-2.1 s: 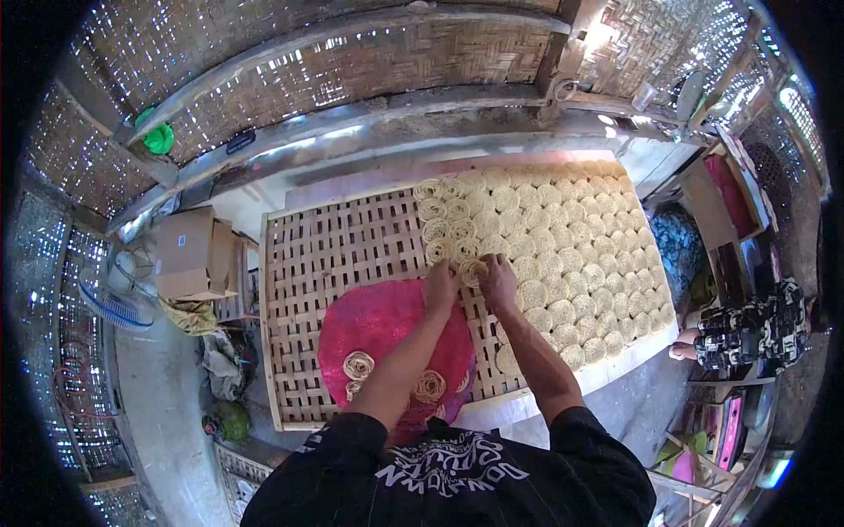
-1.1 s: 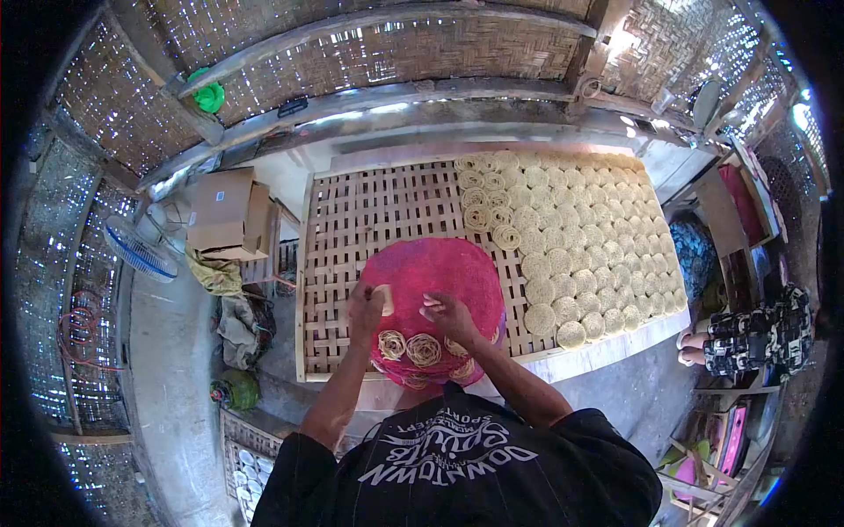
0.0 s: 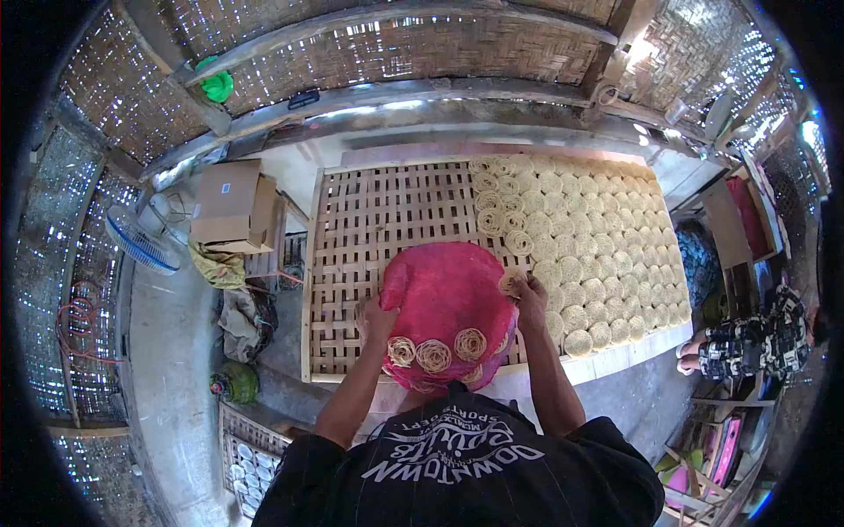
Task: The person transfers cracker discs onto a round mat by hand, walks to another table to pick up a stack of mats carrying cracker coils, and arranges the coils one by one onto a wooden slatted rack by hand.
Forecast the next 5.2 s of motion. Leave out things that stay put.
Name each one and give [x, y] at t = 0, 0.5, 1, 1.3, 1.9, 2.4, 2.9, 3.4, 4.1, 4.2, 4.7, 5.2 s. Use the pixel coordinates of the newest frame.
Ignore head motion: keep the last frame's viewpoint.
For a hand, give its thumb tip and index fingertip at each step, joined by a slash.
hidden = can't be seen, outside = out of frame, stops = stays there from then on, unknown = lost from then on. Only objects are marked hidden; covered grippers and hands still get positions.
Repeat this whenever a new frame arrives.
round pink mat: [446, 306] [446, 307] [445, 309] [442, 307] [367, 315] stops
cracker coil: [512, 282] [519, 290] [518, 293] [521, 288] [502, 262] [496, 249] stops
cracker coil: [470, 344] [473, 345] [474, 343] [473, 344] [408, 329] [409, 328] [445, 330] [494, 299] [520, 270] stops
cracker coil: [433, 356] [438, 357] [437, 358] [439, 359] [385, 358] [386, 359] [387, 360] [387, 360] [390, 359] [390, 360] [415, 359] [489, 281]
cracker coil: [401, 350] [406, 354] [408, 356] [406, 355] [356, 370] stops
left hand: [397, 310]/[380, 295] [397, 320]/[379, 296] [400, 321]/[374, 304] [400, 320]/[373, 302] [334, 350]/[301, 348] [409, 331]/[397, 317] [455, 343]/[453, 327] [485, 303]/[481, 295] [384, 368]/[380, 348] [385, 364]/[381, 347] [418, 359]/[411, 354] [357, 377]/[355, 358]
right hand: [517, 277]/[516, 274] [524, 286]/[523, 283] [523, 290]/[522, 286] [524, 286]/[523, 282] [504, 256]/[505, 250] [493, 255]/[499, 243] [457, 316]/[446, 325] [502, 302]/[505, 290] [532, 271]/[528, 260] [531, 273]/[528, 261] [428, 348]/[424, 359] [489, 278]/[492, 272]

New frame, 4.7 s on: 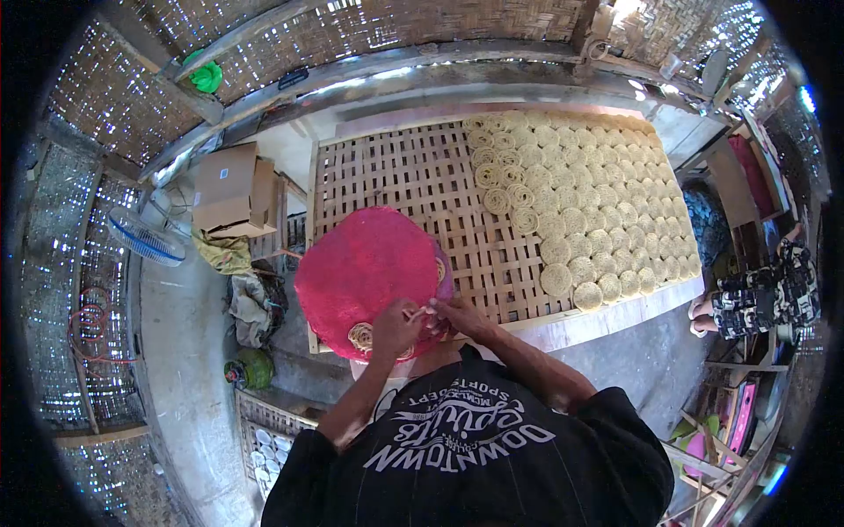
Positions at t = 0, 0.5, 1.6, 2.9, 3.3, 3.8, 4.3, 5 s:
round pink mat: [367, 277] [367, 277] [367, 277] [367, 280] [346, 275] [329, 206] [476, 245] [616, 235]
cracker coil: [419, 316] [492, 235] [499, 223] stops
cracker coil: [361, 337] [366, 336] [478, 287] [528, 244] stops
left hand: [422, 316]/[415, 312] [363, 342]/[360, 323] [457, 322]/[452, 300] [420, 304]/[412, 293] [377, 285]/[375, 281] [344, 235]/[342, 226] [449, 307]/[442, 278] [411, 258]/[401, 251]
right hand: [432, 303]/[430, 316] [491, 231]/[494, 227] [480, 276]/[475, 271] [437, 291]/[443, 280] [431, 290]/[438, 277] [423, 275]/[425, 269] [535, 243]/[530, 237] [608, 270]/[637, 287]

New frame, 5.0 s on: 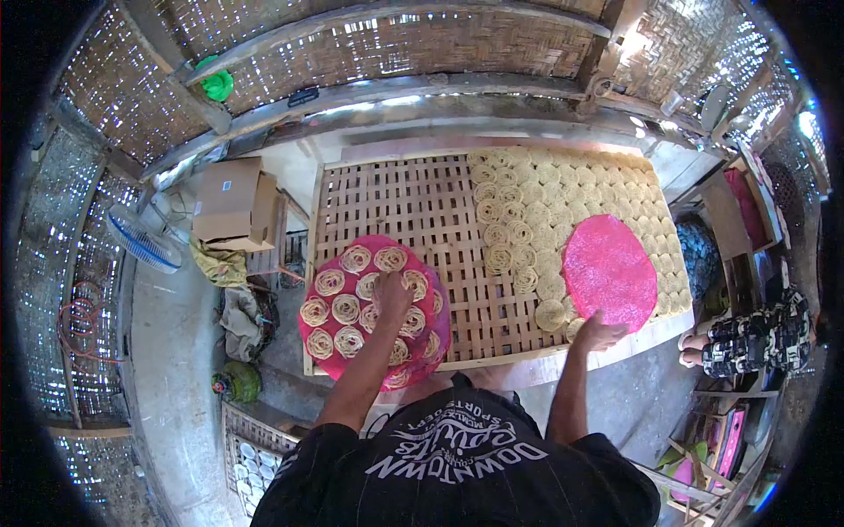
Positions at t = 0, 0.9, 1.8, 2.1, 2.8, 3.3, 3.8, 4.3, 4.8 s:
cracker coil: [390, 260] [461, 171] [460, 161] stops
cracker coil: [413, 285] [413, 285] [445, 240] [455, 182] [462, 176] stops
cracker coil: [356, 260] [356, 260] [356, 260] [356, 260] [436, 240] [464, 193] stops
cracker coil: [369, 286] [369, 286] [369, 286] [369, 286] [369, 286] [378, 287] [445, 274] [463, 214] [467, 214]
cracker coil: [410, 321] [410, 321] [410, 321] [410, 321] [410, 321] [410, 321] [413, 322] [415, 323] [455, 319]
left hand: [410, 288]/[400, 281] [390, 262]/[380, 249] [436, 254]/[425, 237] [350, 266]/[335, 258] [423, 259]/[417, 244] [371, 294]/[365, 280] [436, 286]/[428, 268] [414, 325]/[409, 305] [464, 327]/[458, 307]
right hand: [601, 306]/[628, 323] [464, 172]/[465, 169] [449, 223]/[445, 226] [457, 176]/[457, 171] [432, 230]/[430, 233] [465, 193]/[469, 181] [432, 254]/[427, 270] [466, 209]/[467, 198] [452, 301]/[449, 314]

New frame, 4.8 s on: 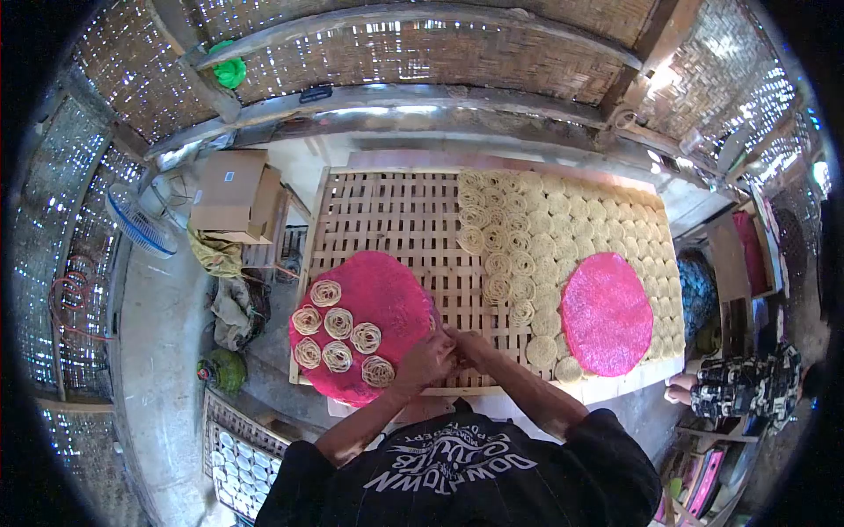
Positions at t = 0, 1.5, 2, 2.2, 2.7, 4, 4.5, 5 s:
cracker coil: [446, 349] [474, 266] hidden hidden hidden hidden hidden hidden
cracker coil: [365, 337] [469, 291] stops
cracker coil: [377, 372] [382, 373] [388, 371] [416, 356] [496, 310] hidden hidden hidden
cracker coil: [339, 323] [339, 323] [339, 323] [339, 323] [339, 323] [475, 309] stops
cracker coil: [326, 292] [326, 292] [326, 292] [326, 292] [326, 292] [331, 293] [340, 290] [488, 337]
left hand: [454, 359]/[450, 337] [379, 381]/[380, 360] [393, 379]/[390, 364] [428, 381]/[428, 364] [335, 328]/[328, 310] [328, 298]/[311, 288] [349, 282]/[339, 283] [350, 361]/[353, 339]
right hand: [445, 330]/[441, 342] [471, 291]/[472, 280] [424, 362]/[424, 361] [425, 366]/[419, 374] [500, 310]/[501, 302] [475, 315]/[484, 302] [431, 337]/[438, 332] [487, 342]/[491, 332]

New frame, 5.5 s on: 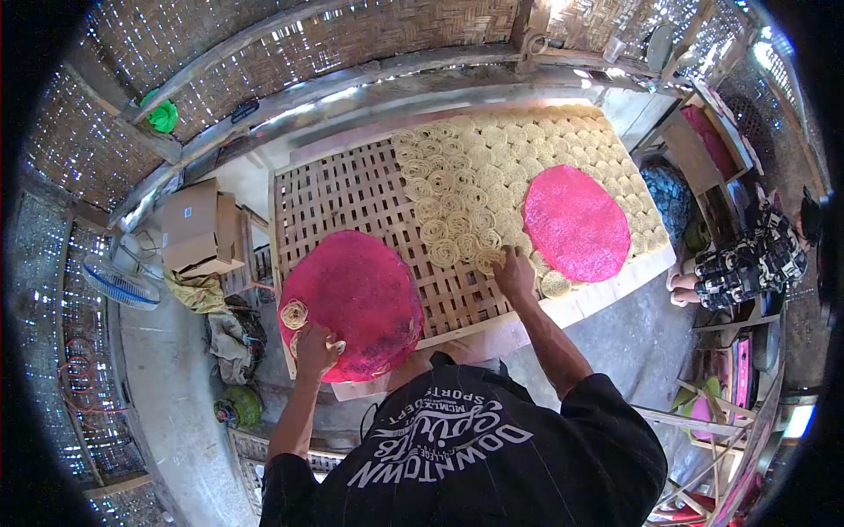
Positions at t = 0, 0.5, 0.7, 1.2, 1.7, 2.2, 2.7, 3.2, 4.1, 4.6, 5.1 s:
round pink mat: [351, 306] [351, 306] [351, 306] [351, 306] [351, 306] [351, 306] [351, 306] [351, 306] [344, 303] [502, 234] [579, 221]
cracker coil: [332, 344] [424, 316] [457, 278] [468, 273] [461, 273] hidden hidden hidden hidden hidden hidden
cracker coil: [294, 314] [294, 314] [296, 312] [292, 311] [333, 299] [438, 279] [445, 273] [444, 275] [444, 275] hidden hidden
cracker coil: [301, 345] [301, 345] [301, 345] [301, 345] [301, 345] [305, 347] [278, 339] [475, 295] hidden hidden hidden
left hand: [338, 344]/[330, 338] [411, 335]/[404, 314] [316, 312]/[295, 302] [298, 315]/[292, 311] [325, 297]/[322, 291] [317, 353]/[296, 337] [280, 338]/[279, 333] [414, 310]/[409, 294] [386, 331]/[381, 322] [411, 368]/[398, 351] [393, 336]/[382, 322]
right hand: [496, 263]/[506, 247] [422, 305]/[419, 312] [457, 279]/[459, 271] [472, 264]/[478, 251] [392, 301]/[388, 301] [442, 284]/[443, 280] [440, 284]/[451, 265] [468, 289]/[469, 288] [418, 320]/[420, 315] [560, 241]/[552, 239] [621, 246]/[628, 250]

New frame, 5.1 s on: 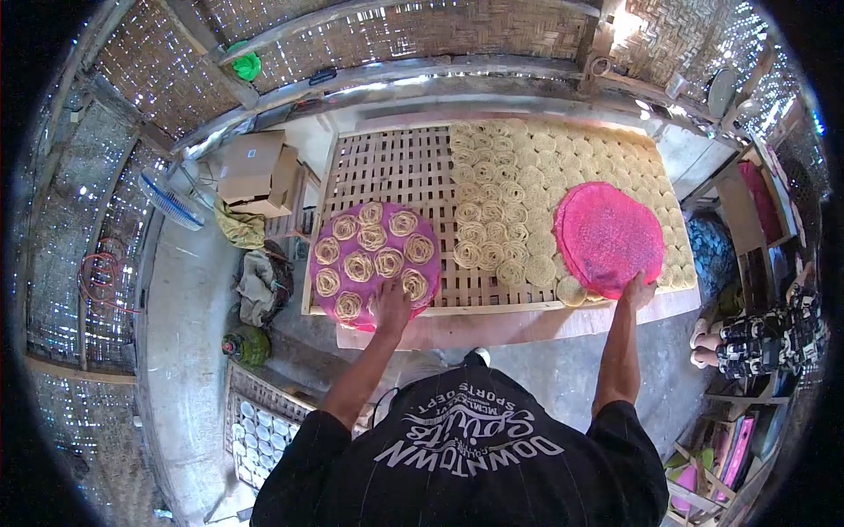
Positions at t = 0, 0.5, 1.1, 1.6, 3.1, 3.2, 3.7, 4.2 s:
cracker coil: [413, 283] [434, 291] [543, 293] stops
cracker coil: [418, 248] [418, 248] [418, 248] [430, 250] [520, 291] stops
cracker coil: [404, 223] [404, 223] [404, 223] [404, 223] [490, 271] stops
cracker coil: [389, 262] [389, 262] [389, 262] [389, 262] [389, 262] [392, 263] [430, 290] [463, 273]
left hand: [405, 296]/[399, 281] [439, 291]/[430, 283] [409, 252]/[408, 234] [434, 256]/[432, 247] [386, 260]/[393, 249] [384, 261]/[391, 249] [428, 297]/[429, 281] [371, 240]/[360, 235]
right hand: [643, 269]/[650, 276] [450, 288]/[445, 299] [548, 294]/[557, 292] [472, 282]/[479, 282] [486, 275]/[491, 269] [484, 274]/[492, 267] [433, 272]/[433, 281] [465, 272]/[472, 265]

